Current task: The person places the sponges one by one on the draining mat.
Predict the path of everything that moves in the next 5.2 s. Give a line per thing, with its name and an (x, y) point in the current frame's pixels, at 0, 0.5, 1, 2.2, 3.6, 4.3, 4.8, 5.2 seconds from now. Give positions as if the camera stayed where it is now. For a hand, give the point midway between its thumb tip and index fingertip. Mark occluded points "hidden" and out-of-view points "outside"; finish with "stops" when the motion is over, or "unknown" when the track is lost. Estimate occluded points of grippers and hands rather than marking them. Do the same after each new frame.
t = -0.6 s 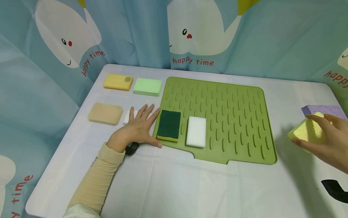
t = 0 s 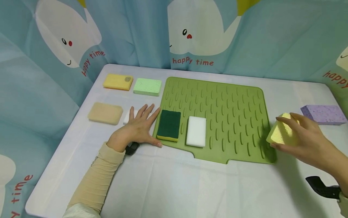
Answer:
pale yellow sponge: (283, 131) (270, 130) (254, 131) (227, 133) stops
right hand: (282, 131) (268, 131) (253, 133) (226, 136) (223, 137) unknown

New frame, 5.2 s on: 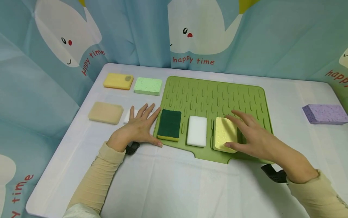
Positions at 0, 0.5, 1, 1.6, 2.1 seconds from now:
right hand: (232, 130) (244, 124) (263, 117) (284, 113) (303, 112)

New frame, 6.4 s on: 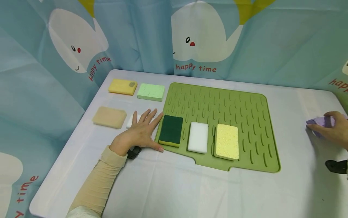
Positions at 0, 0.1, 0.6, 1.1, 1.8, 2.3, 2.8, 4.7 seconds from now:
purple sponge: (324, 124) (324, 124) (325, 124) (322, 123) (312, 120) (301, 119) (289, 123) (264, 140)
right hand: (329, 119) (331, 119) (330, 119) (326, 118) (314, 120) (299, 122) (289, 128) (262, 145)

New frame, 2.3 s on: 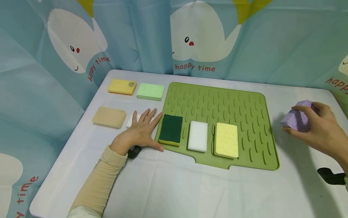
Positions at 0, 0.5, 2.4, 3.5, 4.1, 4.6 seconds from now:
purple sponge: (299, 117) (288, 121) (263, 138) (257, 144) (258, 144) (255, 144)
right hand: (297, 120) (288, 126) (261, 143) (258, 146) (260, 143) (258, 137)

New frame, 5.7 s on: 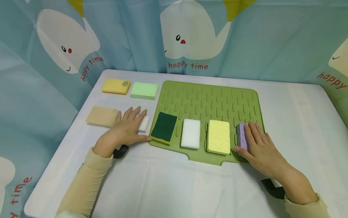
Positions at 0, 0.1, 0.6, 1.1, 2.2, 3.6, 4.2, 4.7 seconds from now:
white sponge: (141, 123) (141, 123) (141, 123) (141, 121) (141, 118) (148, 105) (156, 102) (170, 102)
left hand: (155, 124) (152, 124) (150, 122) (151, 120) (149, 115) (159, 103) (168, 101) (181, 102)

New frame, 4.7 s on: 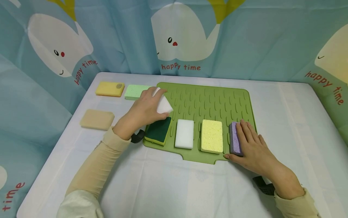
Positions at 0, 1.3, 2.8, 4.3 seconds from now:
white sponge: (163, 103) (194, 100) (224, 99) (236, 103)
left hand: (174, 103) (206, 100) (233, 99) (242, 103)

